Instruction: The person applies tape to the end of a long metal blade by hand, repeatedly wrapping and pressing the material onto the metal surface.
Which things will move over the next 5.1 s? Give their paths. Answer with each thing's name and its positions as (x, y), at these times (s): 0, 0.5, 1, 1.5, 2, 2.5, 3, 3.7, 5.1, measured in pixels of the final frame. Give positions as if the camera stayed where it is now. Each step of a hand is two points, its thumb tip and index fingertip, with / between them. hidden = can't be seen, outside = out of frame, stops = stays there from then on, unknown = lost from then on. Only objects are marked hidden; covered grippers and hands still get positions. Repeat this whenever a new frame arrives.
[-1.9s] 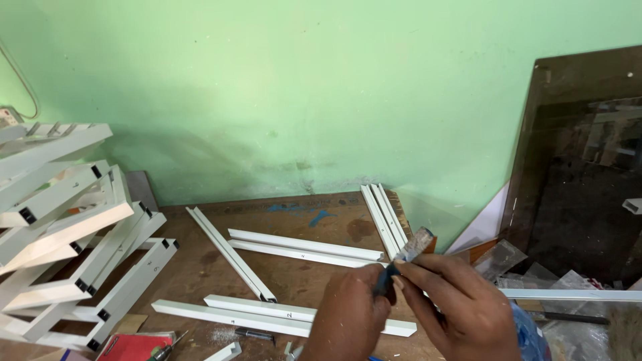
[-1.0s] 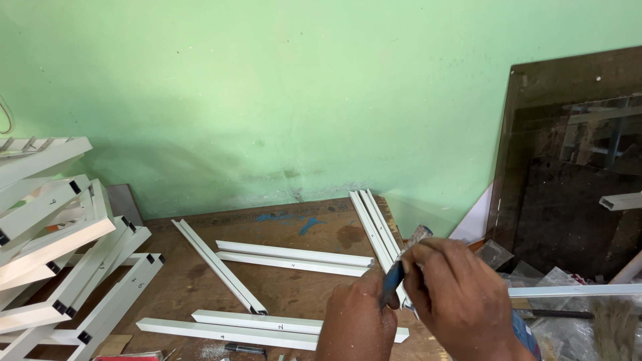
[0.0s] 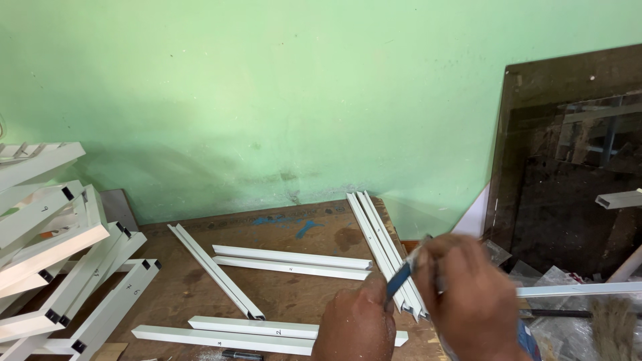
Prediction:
blue hacksaw blade: (396, 281) (385, 290) (387, 290) (394, 293) (408, 289) (400, 292) (415, 297) (414, 295) (400, 292)
whitish clear tape: (417, 250) (408, 257) (410, 256) (415, 258) (425, 259) (418, 260) (429, 260) (434, 263) (412, 261)
left hand: (377, 311)/(381, 303) (372, 321)/(381, 320) (377, 319)/(385, 317) (385, 323)/(397, 308) (397, 325)/(397, 312) (389, 320)/(394, 315) (410, 338)/(410, 311) (402, 324)/(408, 318) (398, 318)/(396, 315)
right hand: (419, 251)/(434, 249) (462, 282)/(447, 270) (447, 272)/(438, 254) (421, 280)/(433, 244) (430, 275)/(441, 244) (452, 280)/(449, 263) (430, 288)/(438, 268) (440, 272)/(451, 273) (431, 284)/(437, 265)

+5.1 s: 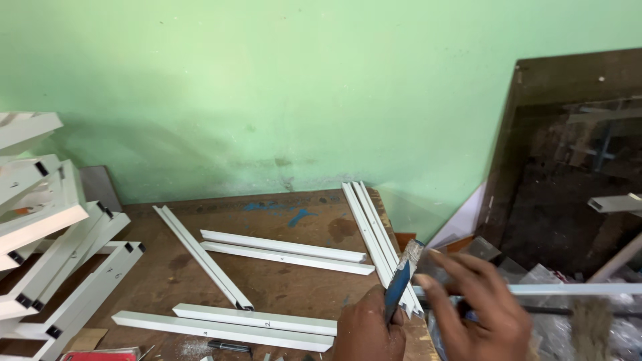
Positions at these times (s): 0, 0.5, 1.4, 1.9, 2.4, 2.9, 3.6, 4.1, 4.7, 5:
blue hacksaw blade: (396, 289) (407, 298) (403, 293) (402, 307) (396, 293) (353, 331) (278, 347) (272, 352) (203, 337) (225, 352)
whitish clear tape: (410, 258) (424, 258) (419, 258) (426, 269) (418, 270) (437, 277) (414, 306) (418, 312) (342, 281) (364, 289)
left hand: (394, 315)/(392, 312) (401, 332)/(402, 328) (395, 330)/(390, 325) (390, 335)/(409, 326) (384, 303)/(400, 309) (391, 308)/(391, 306) (358, 326)/(354, 324) (357, 340)/(354, 330) (279, 311)/(285, 300) (308, 320)/(311, 311)
right hand: (432, 282)/(438, 263) (431, 272)/(434, 273) (425, 269)/(426, 274) (441, 277)/(426, 270) (433, 278)/(427, 274) (457, 286)/(455, 285) (436, 313)/(442, 315) (422, 326)/(430, 337) (480, 314)/(487, 296) (486, 316)/(489, 329)

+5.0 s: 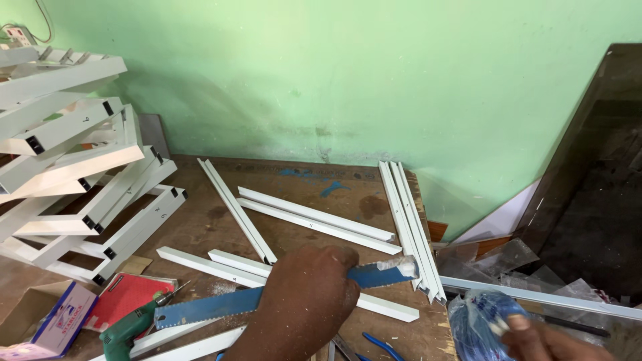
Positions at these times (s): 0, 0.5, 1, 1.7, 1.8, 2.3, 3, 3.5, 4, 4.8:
blue hacksaw blade: (261, 299) (289, 291) (300, 293) (314, 283) (314, 288) (319, 292) (318, 275) (321, 276) (324, 256) (334, 264)
whitish clear tape: (403, 266) (439, 286) (449, 285) (454, 283) (460, 287) (464, 276) (467, 257) (460, 259) (465, 256) (465, 271)
left hand: (342, 285)/(346, 277) (371, 297)/(370, 290) (406, 295)/(397, 298) (427, 293)/(414, 291) (426, 291)/(416, 292) (438, 285)/(427, 285) (415, 273)/(409, 274) (421, 274)/(413, 269) (423, 274)/(417, 274) (426, 281)/(419, 286)
right hand: (518, 319)/(518, 332) (487, 307)/(491, 302) (460, 307)/(462, 287) (459, 304)/(465, 280) (472, 293)/(475, 271) (474, 294)/(481, 277) (573, 252)/(573, 245) (473, 279)/(476, 258) (470, 288)/(476, 258) (481, 275)/(482, 267)

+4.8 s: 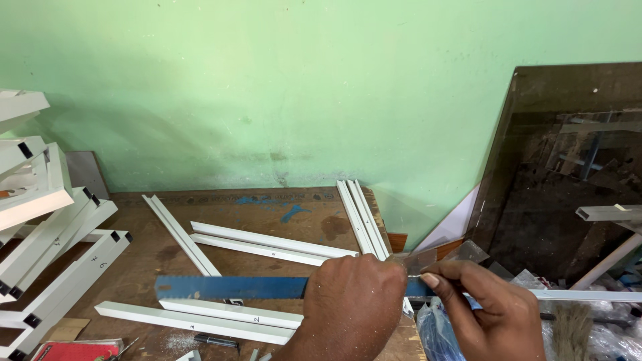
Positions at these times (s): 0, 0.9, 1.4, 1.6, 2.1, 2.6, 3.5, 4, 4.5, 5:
blue hacksaw blade: (293, 288) (285, 314) (286, 321) (288, 320) (289, 318) (292, 319) (288, 313) (286, 279) (291, 293) (287, 309)
whitish clear tape: (418, 276) (418, 263) (421, 268) (424, 270) (426, 273) (426, 266) (427, 281) (408, 316) (419, 311) (414, 313)
left hand: (382, 292)/(377, 297) (369, 292)/(365, 284) (377, 299)/(372, 283) (376, 301)/(374, 287) (378, 297)/(377, 287) (383, 295)/(377, 287) (380, 302)/(378, 299) (370, 312)/(364, 316) (373, 310)/(373, 307) (372, 317)/(371, 315)
right hand: (432, 278)/(432, 270) (459, 282)/(467, 253) (432, 290)/(438, 271) (436, 291)/(439, 274) (445, 281)/(448, 270) (433, 288)/(445, 275) (438, 298)/(440, 277) (515, 259)/(502, 258) (423, 327)/(423, 309) (423, 323)/(432, 316)

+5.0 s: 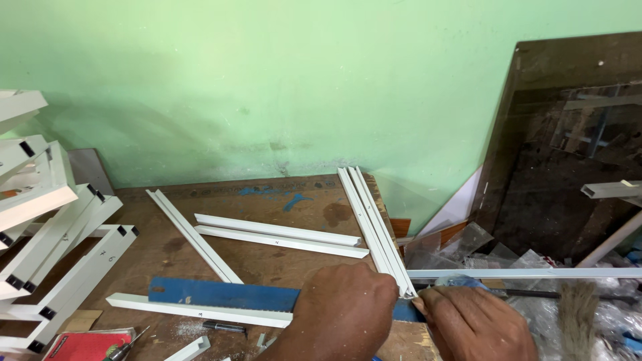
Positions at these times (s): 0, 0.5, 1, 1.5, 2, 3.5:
blue hacksaw blade: (287, 300) (300, 261) (294, 257) (292, 275) (302, 252) (382, 293)
whitish clear tape: (415, 299) (420, 302) (429, 282) (422, 283) (418, 294) (399, 293)
left hand: (372, 304)/(372, 303) (374, 304)/(370, 296) (373, 285)/(371, 281) (372, 288)/(372, 287) (377, 296)/(369, 294) (393, 297)/(393, 272)
right hand: (424, 308)/(433, 301) (429, 304)/(435, 323) (472, 303)/(464, 282) (435, 299)/(433, 278) (432, 291)/(429, 300) (411, 282)/(393, 287)

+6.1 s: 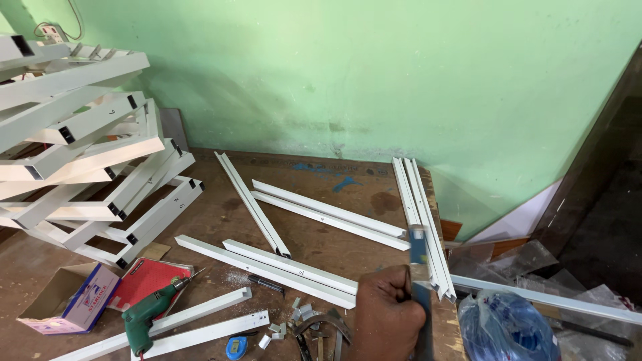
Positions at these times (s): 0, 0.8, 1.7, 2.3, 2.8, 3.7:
blue hacksaw blade: (420, 296) (438, 317) (439, 316) (448, 326) (428, 306) (442, 318)
whitish clear tape: (419, 273) (448, 293) (449, 292) (456, 300) (439, 279) (457, 300)
left hand: (416, 304)/(427, 301) (429, 323)/(441, 331) (454, 327)/(443, 342) (458, 323)/(451, 338) (417, 295)/(428, 327) (451, 308)/(440, 324)

